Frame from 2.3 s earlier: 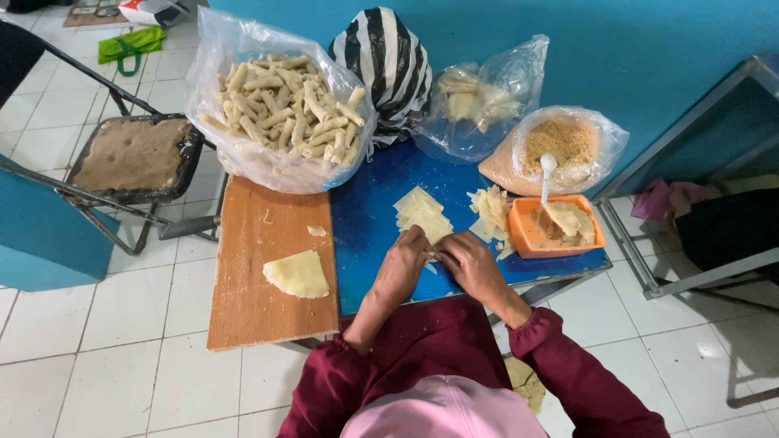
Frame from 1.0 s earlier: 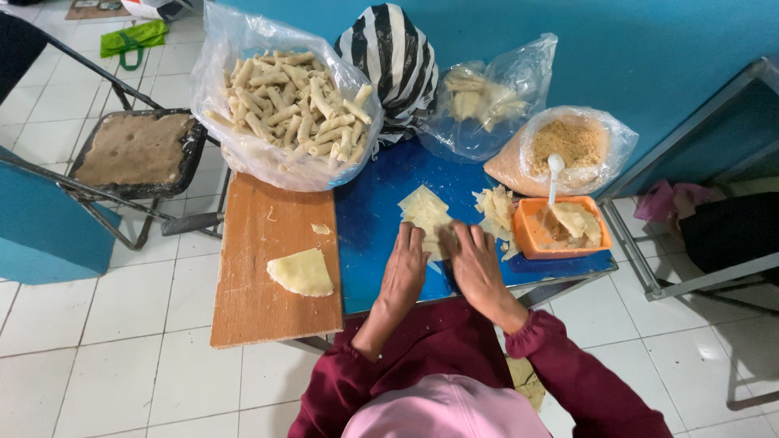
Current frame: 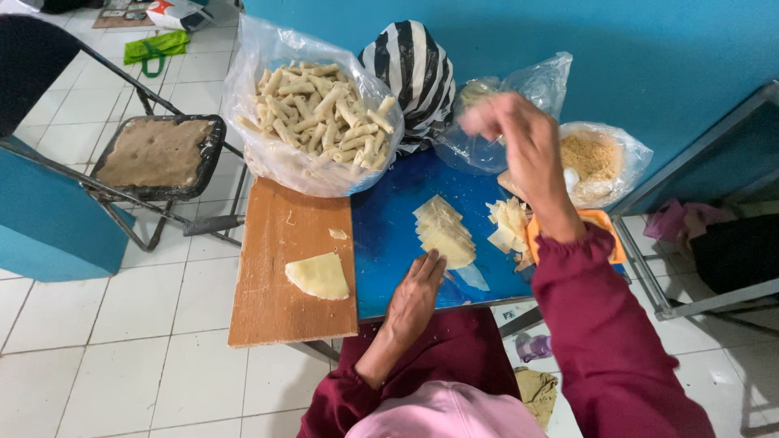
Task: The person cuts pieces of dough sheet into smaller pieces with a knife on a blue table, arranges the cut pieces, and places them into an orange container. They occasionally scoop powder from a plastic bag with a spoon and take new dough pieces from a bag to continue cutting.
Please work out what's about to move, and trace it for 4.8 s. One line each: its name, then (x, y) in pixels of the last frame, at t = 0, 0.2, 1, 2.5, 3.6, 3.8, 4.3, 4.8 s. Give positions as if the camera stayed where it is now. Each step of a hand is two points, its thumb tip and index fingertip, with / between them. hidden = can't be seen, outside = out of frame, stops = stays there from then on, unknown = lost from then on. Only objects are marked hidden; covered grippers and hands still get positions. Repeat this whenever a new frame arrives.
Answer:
white plastic spoon: (570, 181) (573, 180) (585, 174) (461, 257) (589, 177) stops
left hand: (438, 281)/(441, 256) (438, 279)/(441, 257) (437, 272)/(436, 255) (432, 257)/(425, 247) (435, 258)/(437, 248) (432, 259)/(436, 248) (430, 257)/(436, 246) (444, 264)/(440, 256)
right hand: (503, 106)/(477, 118) (561, 154)/(564, 162) (609, 186)/(604, 177) (492, 263)/(483, 253) (528, 233)/(525, 231) (483, 268)/(478, 261) (469, 272)/(470, 251) (456, 255)/(455, 248)

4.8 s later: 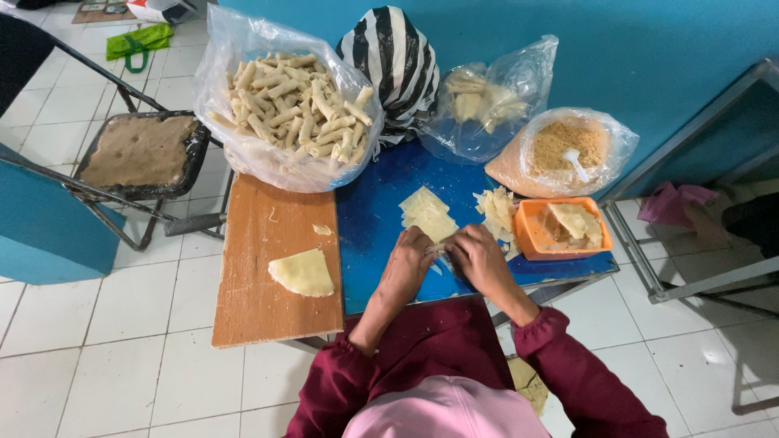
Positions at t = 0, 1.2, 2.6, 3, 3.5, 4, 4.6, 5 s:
white plastic spoon: (576, 163) (576, 163) (576, 163) (576, 163) (575, 162) (585, 156) (596, 163) (571, 162)
thin pale dough wrapper: (437, 242) (434, 235) (437, 213) hidden hidden hidden hidden hidden
left hand: (434, 256)/(430, 248) (426, 240)/(427, 239) (420, 268)/(428, 246) stops
right hand: (446, 246)/(445, 240) (437, 243)/(436, 233) (439, 213)/(427, 189) (449, 106)/(431, 82) (573, 176)/(579, 161) (619, 162)/(619, 157) (609, 172)/(613, 170) (599, 176)/(598, 174)

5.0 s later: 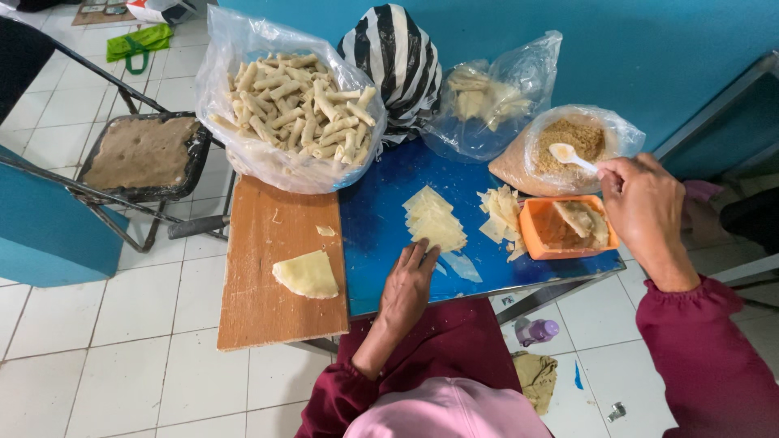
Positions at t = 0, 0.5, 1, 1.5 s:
white plastic spoon: (576, 159) (572, 162) (468, 227) (453, 240)
left hand: (425, 267)/(433, 244) (428, 264)/(434, 245) (419, 247)/(407, 239) (418, 242)/(413, 237)
right hand: (604, 173)/(603, 171) (608, 180)/(603, 176) (495, 239)/(488, 233) (481, 246)/(477, 238)

